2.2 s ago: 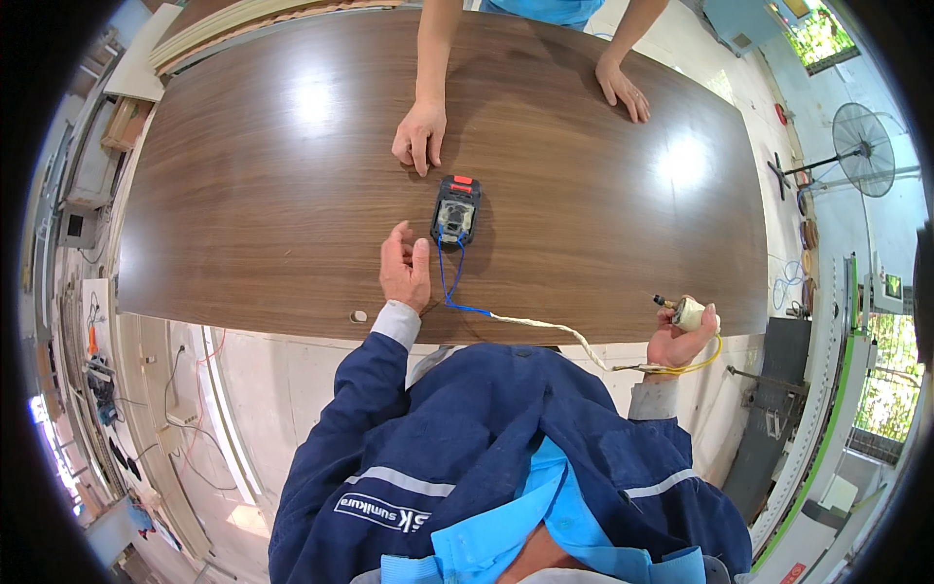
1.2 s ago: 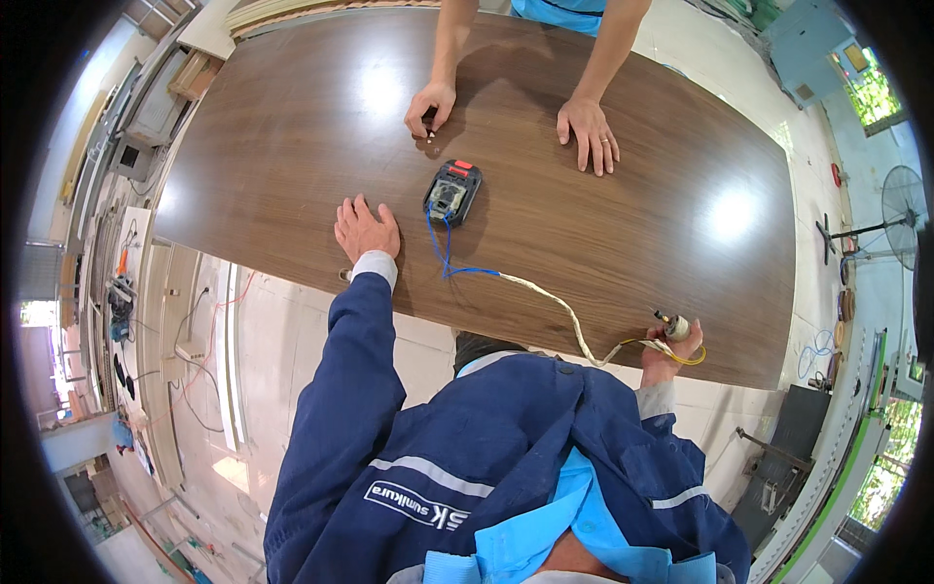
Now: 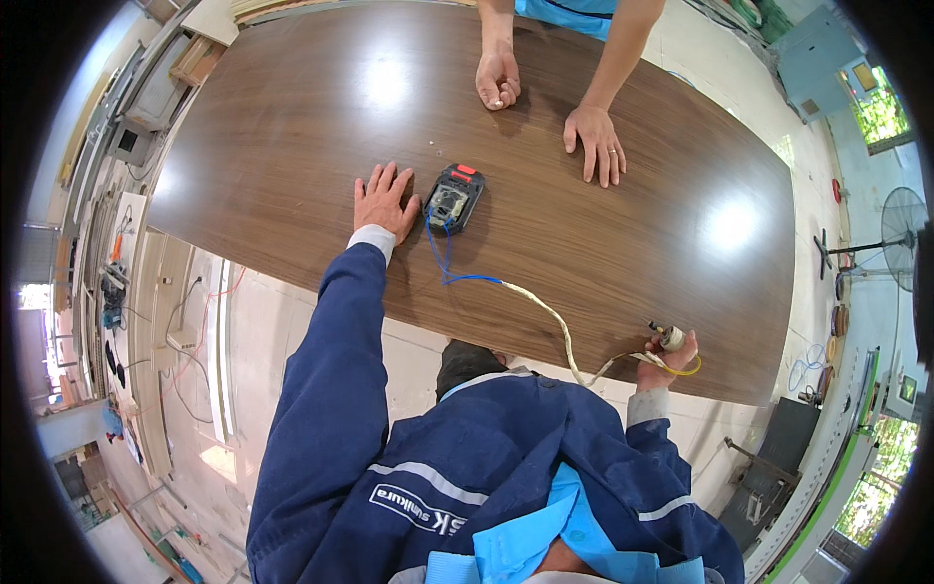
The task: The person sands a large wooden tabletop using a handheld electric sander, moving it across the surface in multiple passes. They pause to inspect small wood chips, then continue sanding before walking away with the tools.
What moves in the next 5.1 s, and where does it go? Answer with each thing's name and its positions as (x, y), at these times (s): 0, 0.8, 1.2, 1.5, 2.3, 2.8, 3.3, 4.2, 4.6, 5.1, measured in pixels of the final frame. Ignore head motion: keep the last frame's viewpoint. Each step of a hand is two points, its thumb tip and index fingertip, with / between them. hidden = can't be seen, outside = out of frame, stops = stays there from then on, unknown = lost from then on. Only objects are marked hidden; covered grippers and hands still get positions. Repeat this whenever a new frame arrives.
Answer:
left hand: (414, 197)/(406, 170) (376, 197)/(366, 207) (380, 200)/(374, 210) stops

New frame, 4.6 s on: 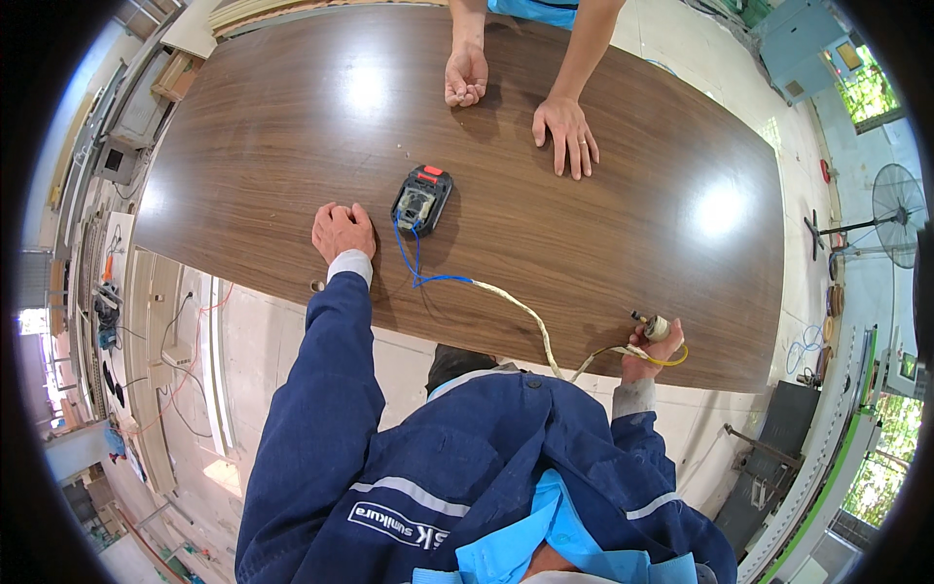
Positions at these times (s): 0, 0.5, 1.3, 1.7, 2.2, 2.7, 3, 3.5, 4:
left hand: (356, 206)/(351, 217) (358, 208)/(352, 218) (359, 207)/(353, 216) (359, 207)/(352, 216) (358, 206)/(352, 216) (359, 207)/(353, 217) (358, 208)/(352, 213) (408, 171)/(402, 149) (406, 156)/(403, 134)

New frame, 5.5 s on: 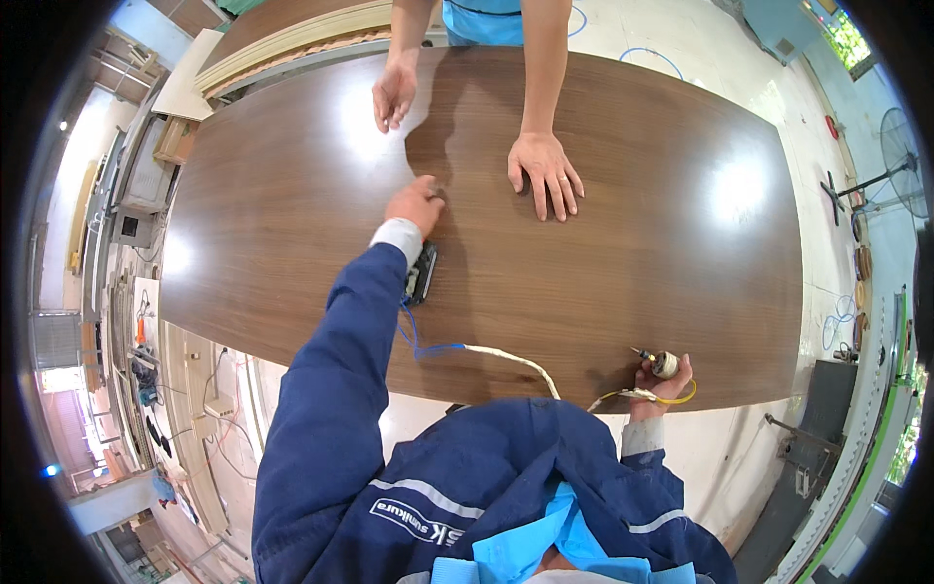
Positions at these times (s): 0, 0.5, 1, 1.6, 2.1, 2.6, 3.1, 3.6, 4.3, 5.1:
small white handheld rotary tool with cable: (663, 364) (665, 359) (670, 343) (644, 221) (632, 212) (631, 194) (639, 156) (629, 136) (624, 102) (622, 56)
black battery pack with red button: (422, 272) (422, 272) (422, 272) (464, 210) (481, 183) (480, 180) (485, 174) (495, 164) (507, 132) (512, 111)
left hand: (440, 199)/(427, 179) (379, 207)/(351, 200) (424, 232)/(396, 209) (478, 215)/(454, 185) (490, 189)/(473, 167) (489, 188)/(473, 166) (493, 188)/(477, 165) (504, 178)/(488, 155) (515, 148)/(500, 129) (517, 126)/(502, 114)
right hand: (689, 357)/(668, 357) (691, 351)/(667, 350) (697, 338)/(681, 333) (625, 207)/(633, 212) (610, 200)/(616, 209) (611, 180)/(617, 192) (618, 145)/(621, 153) (612, 122)/(618, 135) (608, 89)/(613, 97) (603, 54)/(607, 62)

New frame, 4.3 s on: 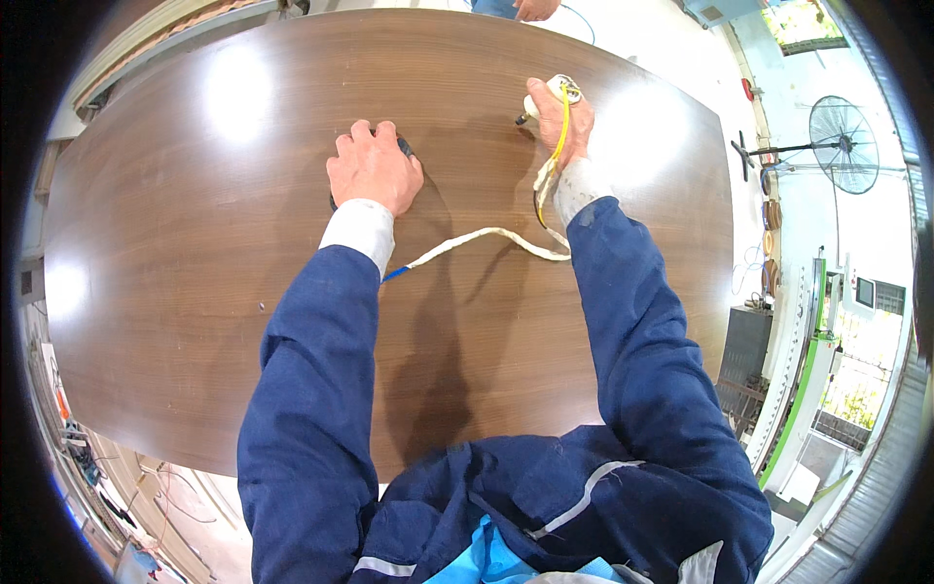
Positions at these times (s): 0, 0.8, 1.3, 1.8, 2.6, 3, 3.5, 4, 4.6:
small white handheld rotary tool with cable: (555, 95) (558, 34) (552, 15) (542, 5) (726, 313) (671, 401) (658, 389) (667, 370) (677, 340)
black battery pack with red button: (398, 152) (406, 125) (408, 120) (412, 126) (458, 330) (462, 352) (453, 339) (443, 290) (446, 257)
left hand: (407, 161)/(386, 135) (409, 130)/(389, 113) (413, 130)/(392, 109) (416, 137)/(399, 110) (465, 335)/(461, 302) (474, 357)/(461, 331) (467, 344)/(448, 316) (457, 290)/(428, 265) (459, 257)/(429, 229)
right hand: (536, 78)/(540, 87) (534, 30)/(534, 39) (536, 4)/(537, 19) outside (734, 302)/(727, 294) (668, 390)/(667, 386) (648, 382)/(648, 381) (660, 362)/(658, 361) (662, 335)/(659, 334)

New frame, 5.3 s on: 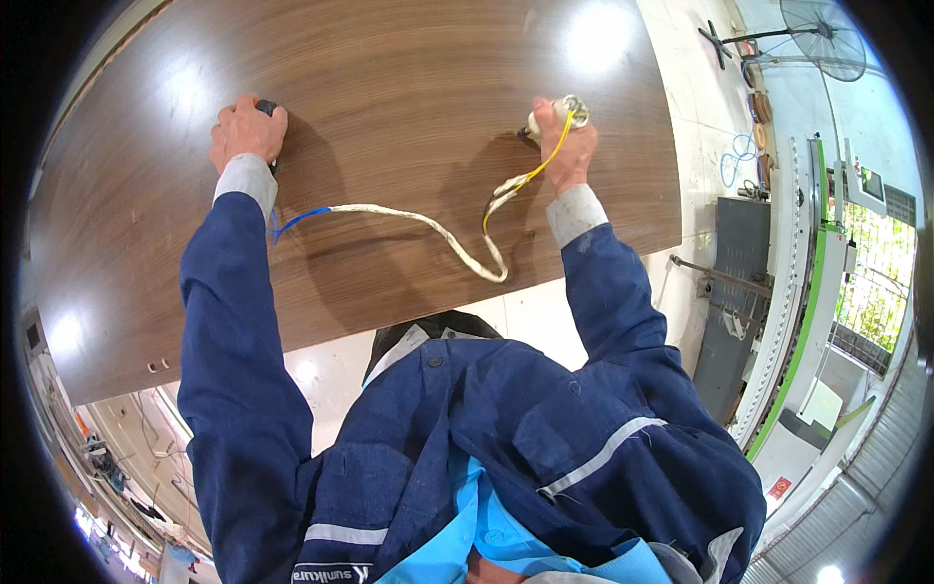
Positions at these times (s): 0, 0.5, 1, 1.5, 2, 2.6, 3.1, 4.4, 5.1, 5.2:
small white handheld rotary tool with cable: (560, 115) (561, 79) (539, 53) (547, 21) (529, 7) outside outside outside outside outside
black battery pack with red button: (266, 115) (265, 105) (261, 89) (260, 75) (260, 62) (258, 48) (259, 36) (262, 17) stops
left hand: (273, 110)/(251, 101) (271, 102)/(251, 93) (268, 84)/(248, 78) (268, 71)/(248, 64) (268, 59)/(249, 52) (268, 44)/(250, 38) (266, 32)/(248, 28) (268, 14)/(253, 11) stops
right hand: (539, 100)/(543, 109) (533, 65)/(537, 73) (516, 38)/(523, 52) (519, 10)/(526, 25) outside outside outside outside outside outside

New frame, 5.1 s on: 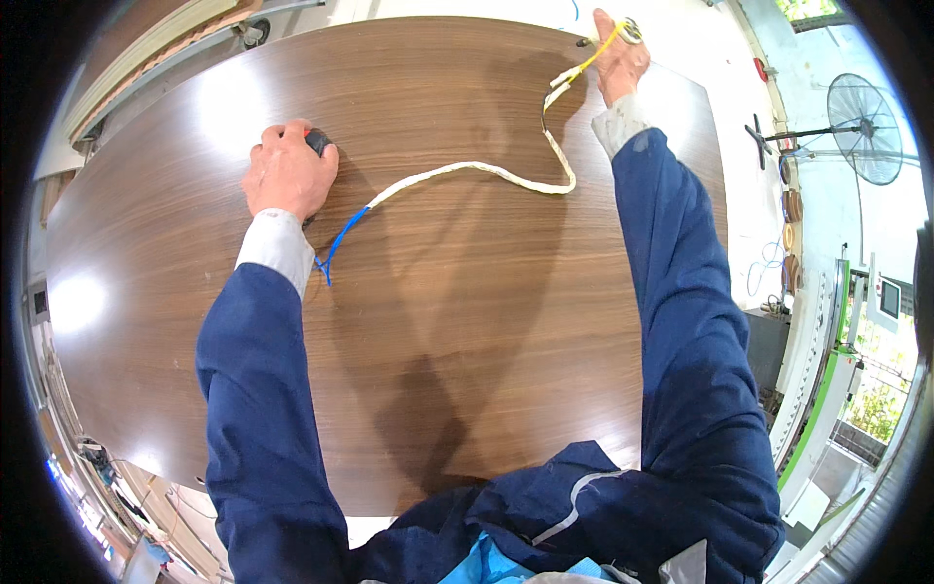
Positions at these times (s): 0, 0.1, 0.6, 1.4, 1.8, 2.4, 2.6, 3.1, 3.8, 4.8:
small white handheld rotary tool with cable: (619, 32) (651, 49) (724, 381) (709, 423) (702, 423) (696, 414) (691, 404) (707, 383) (721, 342) (730, 282)
black battery pack with red button: (315, 146) (316, 144) (375, 291) (462, 345) (461, 336) (464, 330) (465, 330) (466, 312) (469, 277) (467, 247)
left hand: (324, 149)/(303, 131) (325, 147)/(303, 129) (387, 297)/(364, 263) (479, 347)/(454, 320) (479, 337)/(449, 309) (483, 332)/(452, 305) (484, 331)/(453, 304) (486, 316)/(452, 290) (487, 280)/(455, 254) (486, 250)/(452, 222)
right hand: (610, 17)/(607, 24) (637, 28)/(636, 44) (729, 369)/(723, 363) (707, 415)/(704, 409) (695, 415)/(693, 409) (686, 409)/(686, 404) (683, 397)/(683, 393) (697, 376)/(696, 374) (708, 336)/(705, 333) (715, 273)/(711, 276)

